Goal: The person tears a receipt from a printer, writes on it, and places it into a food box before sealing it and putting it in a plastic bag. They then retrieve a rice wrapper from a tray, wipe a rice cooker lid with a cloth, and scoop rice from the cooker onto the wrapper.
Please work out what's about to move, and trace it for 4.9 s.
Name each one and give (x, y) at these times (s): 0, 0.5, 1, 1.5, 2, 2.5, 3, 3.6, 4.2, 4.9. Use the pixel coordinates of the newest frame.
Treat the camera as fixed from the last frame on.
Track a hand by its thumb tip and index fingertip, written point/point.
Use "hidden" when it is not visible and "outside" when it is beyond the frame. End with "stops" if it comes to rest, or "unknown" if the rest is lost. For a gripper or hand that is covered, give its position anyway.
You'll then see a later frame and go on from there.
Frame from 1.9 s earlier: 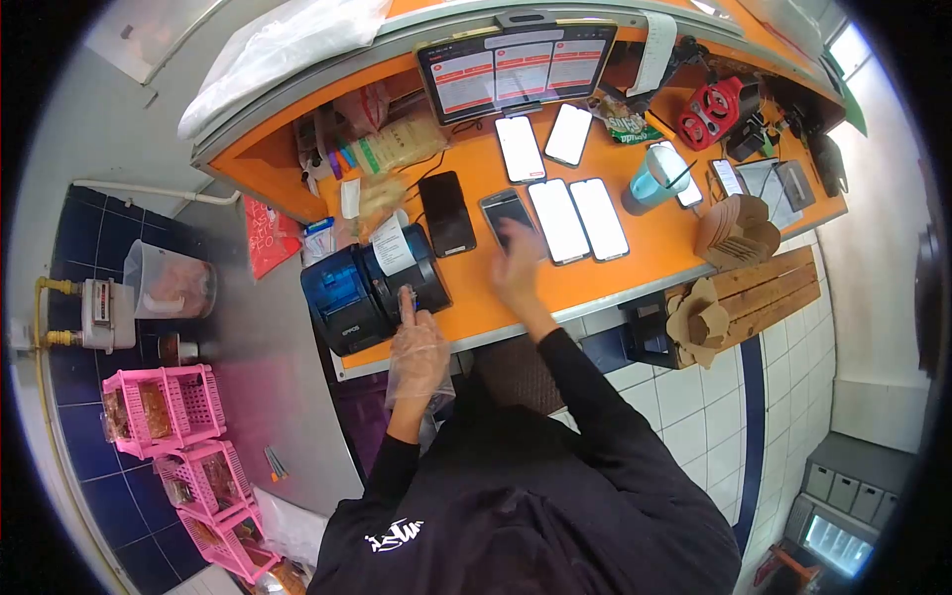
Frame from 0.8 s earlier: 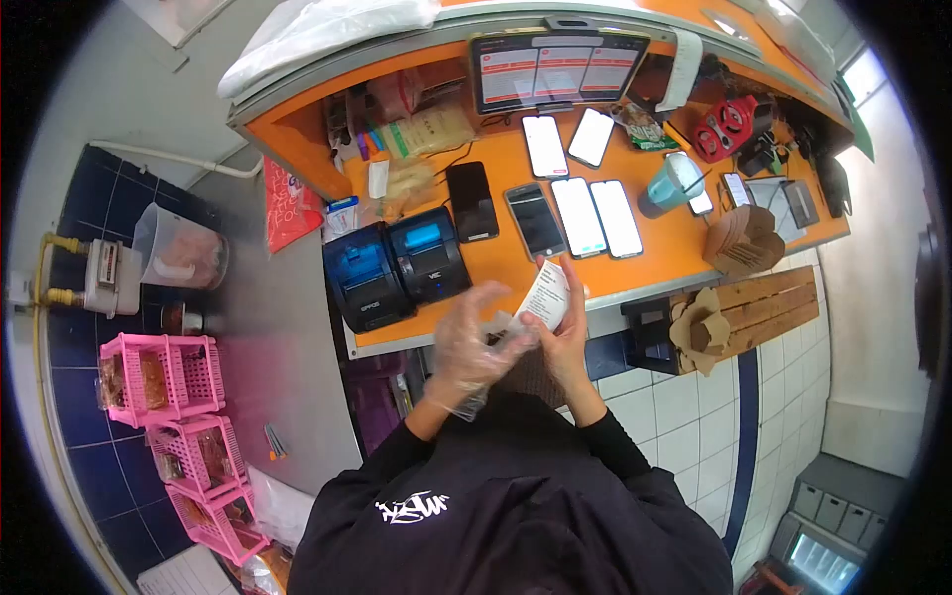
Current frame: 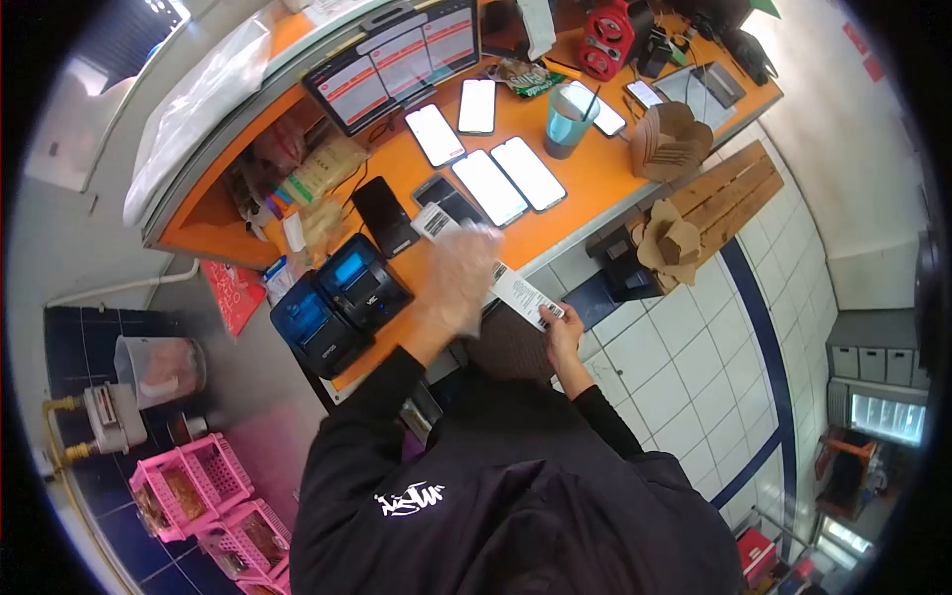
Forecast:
white printed receipt: (515, 292) (489, 265) (493, 274) (522, 302) (533, 381) (524, 532) outside outside outside outside
torn receipt slip: hidden hidden hidden hidden (507, 342) (555, 542) outside outside outside outside
left hand: (488, 258)/(494, 241) (503, 297)/(512, 278) (506, 313)/(520, 294) (501, 301)/(514, 273) (502, 345)/(499, 339) (537, 528)/(529, 521) outside outside outside outside
right hand: (541, 306)/(549, 304) (519, 329)/(522, 324) (523, 297)/(515, 301) (542, 317)/(537, 319) (539, 377)/(539, 372) (526, 533)/(518, 526) outside outside outside outside

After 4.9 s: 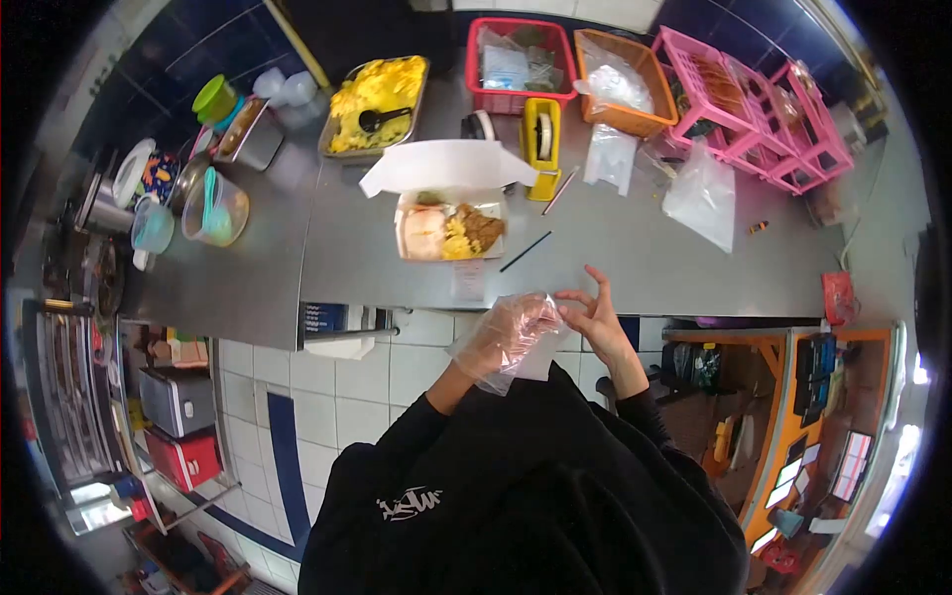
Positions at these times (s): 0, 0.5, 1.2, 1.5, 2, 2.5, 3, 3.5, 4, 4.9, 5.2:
torn receipt slip: (538, 350) (606, 226) (595, 219) (598, 224) (595, 211) (580, 212) (577, 212) (582, 214) (582, 207) (580, 196) (580, 196)
curled receipt slip: hidden hidden (587, 293) (623, 228) (614, 262) (601, 252) (607, 243) (608, 232) stops
thin red pen: (561, 190) (561, 190) (561, 190) (561, 190) (561, 190) (561, 190) (561, 190) (561, 190) (561, 190) (584, 227) (492, 293)
stack of small clear plastic pouches: (611, 158) (611, 158) (611, 158) (611, 158) (611, 158) (611, 158) (611, 158) (608, 153) (606, 178) stops
left hand: (543, 326)/(550, 319) (594, 259)/(597, 250) (591, 255)/(591, 232) (591, 249)/(588, 233) (585, 245)/(574, 225) (590, 238)/(571, 227) (597, 250)/(589, 226) (598, 243)/(593, 222) (600, 232)/(600, 211) (454, 291)/(456, 272) (453, 298)/(446, 266)
right hand: (560, 313)/(587, 268) (611, 229)/(610, 213) (601, 255)/(600, 247) (636, 206)/(634, 205) (624, 240)/(611, 218) (608, 233)/(592, 222) (598, 222)/(585, 205) (605, 184)/(607, 173) (613, 200)/(611, 195) (573, 227)/(578, 217) (483, 288)/(483, 279)

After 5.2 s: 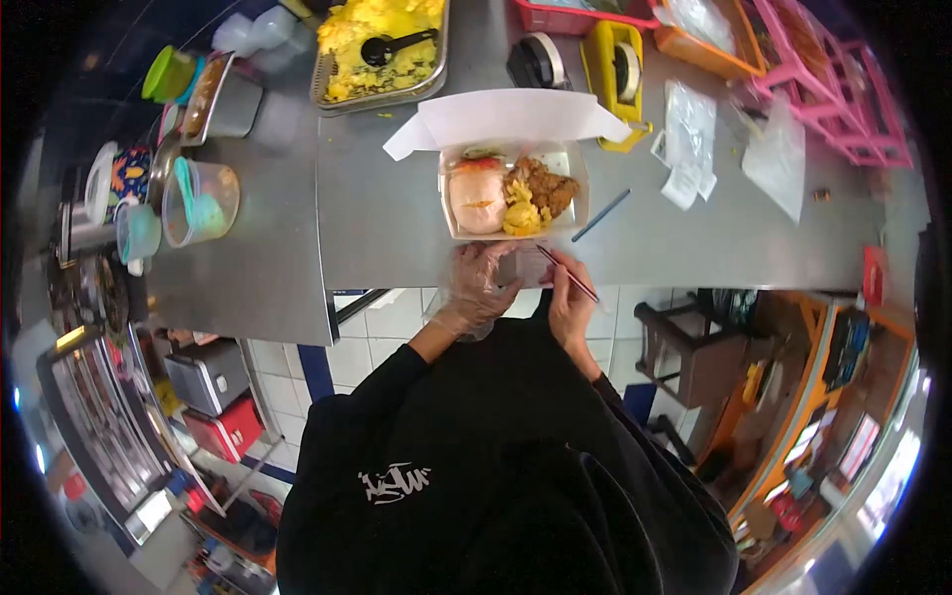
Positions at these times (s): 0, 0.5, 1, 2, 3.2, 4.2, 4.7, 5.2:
red and white food box: (512, 181) (512, 181) (512, 181) (512, 181) (490, 180) (722, 121) (675, 128) (565, 154)
thin red pen: (567, 274) (571, 278) (569, 282) (556, 295) (658, 209) stops
left hand: (520, 280)/(512, 245) (523, 284)/(509, 242) (519, 287)/(510, 243) (518, 290)/(512, 246) (483, 176)/(466, 138) (763, 115)/(730, 97) (727, 115)/(694, 92) (532, 96)/(487, 78)
right hand: (557, 268)/(554, 255) (553, 270)/(558, 270) (553, 276)/(557, 275) (547, 290)/(551, 291) (496, 171)/(493, 156) unknown

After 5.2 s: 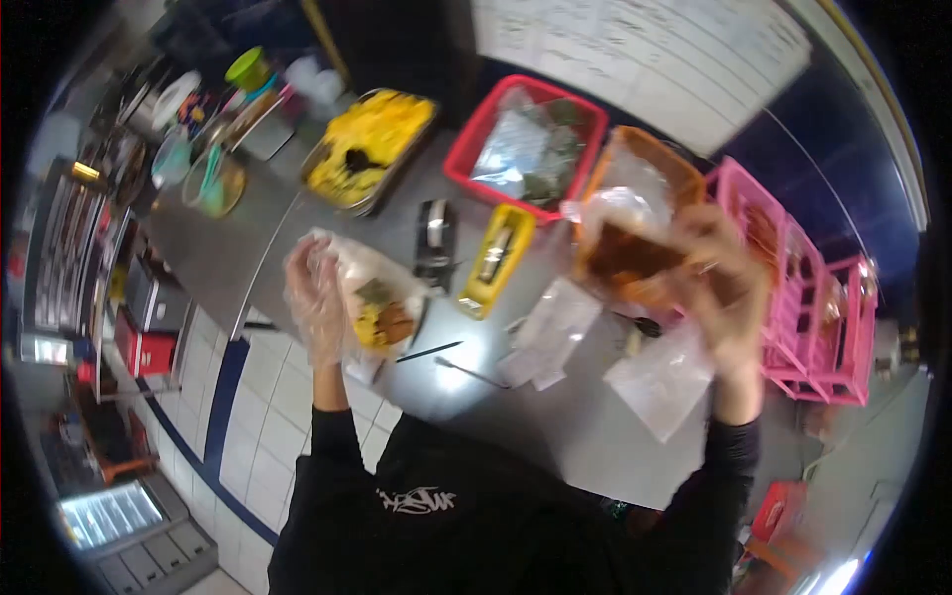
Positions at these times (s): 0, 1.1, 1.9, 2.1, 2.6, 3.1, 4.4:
red and white food box: (372, 302) (378, 303) (367, 315) (372, 308) (372, 313) (390, 321) (397, 319)
dark sauce packet: (632, 262) (331, 277) hidden hidden hidden hidden hidden
left hand: (329, 259)/(311, 239) (320, 248)/(326, 225) (296, 311)/(328, 296) (337, 293)/(348, 278) (325, 335)/(358, 288) (335, 338)/(362, 295) (357, 344)/(376, 342)
right hand: (671, 283)/(671, 269) (410, 288)/(420, 294) (383, 350)/(398, 329) (376, 340)/(387, 308) (382, 362)/(373, 291) (420, 336)/(416, 308) (389, 353)/(396, 329)

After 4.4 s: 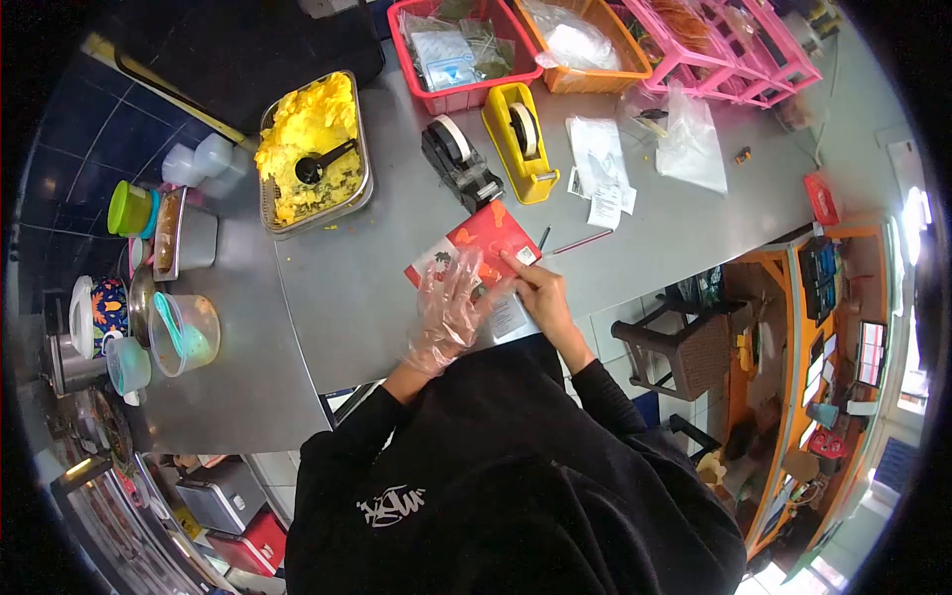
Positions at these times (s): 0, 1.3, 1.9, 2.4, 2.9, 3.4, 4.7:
white printed receipt: (507, 315) (477, 262) (479, 259) (490, 262) (525, 268) (760, 228) hidden
red and white food box: (476, 260) (485, 254) (486, 246) (489, 250) (516, 275) (741, 229) (734, 224)
clear plastic bag: (690, 144) (690, 144) (690, 144) (690, 144) (690, 149) (679, 160) (707, 145)
left hand: (480, 301)/(505, 273) (476, 279)/(454, 242) (479, 281)/(455, 240) (485, 295)/(480, 241) (523, 314)/(484, 232) (733, 258)/(729, 194) (722, 178)/(702, 159)
right hand: (511, 283)/(505, 250) (535, 169)/(530, 172) (504, 242)/(502, 223) (503, 244)/(525, 230) (700, 140)/(704, 127) (689, 175)/(688, 173) (710, 173)/(709, 169)

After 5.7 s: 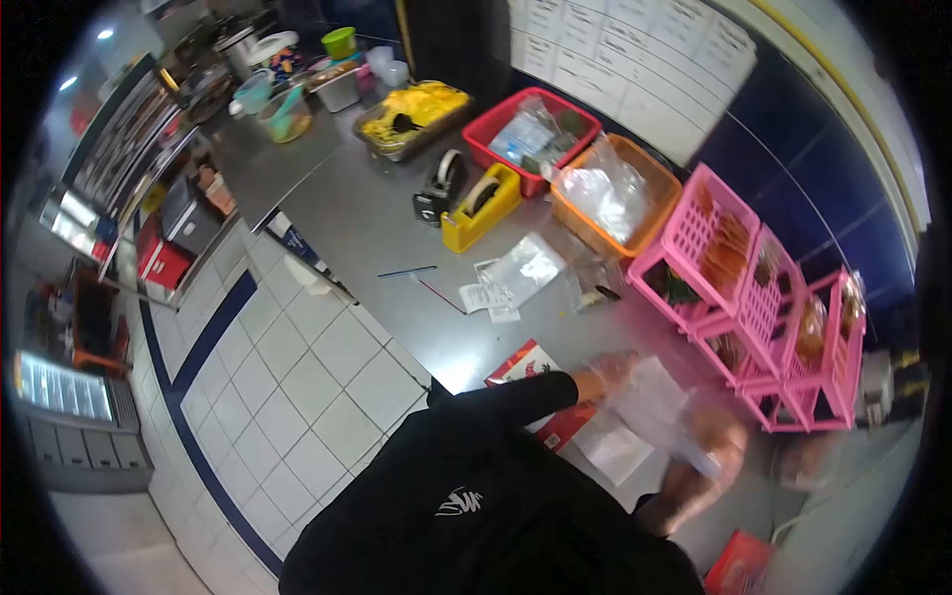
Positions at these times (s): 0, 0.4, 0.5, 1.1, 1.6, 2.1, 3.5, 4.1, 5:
clear plastic bag: (656, 408) (557, 327) (493, 329) (443, 325) (432, 332) (402, 375) (334, 359) (330, 397) (367, 407)
left hand: (646, 376)/(640, 363) (485, 220)/(511, 205) (425, 202)/(466, 184) (417, 323)/(458, 310) (430, 393)/(446, 333) (373, 336)/(387, 329) (291, 355)/(313, 330) (256, 397)/(294, 343) (350, 407)/(337, 380)
right hand: (717, 424)/(701, 427) (746, 397)/(740, 397) (680, 361)/(677, 360) (437, 421)/(461, 365) (466, 390)/(474, 385) (430, 421)/(457, 352) (363, 349)/(371, 321) (358, 397)/(357, 391) (373, 405)/(382, 407)

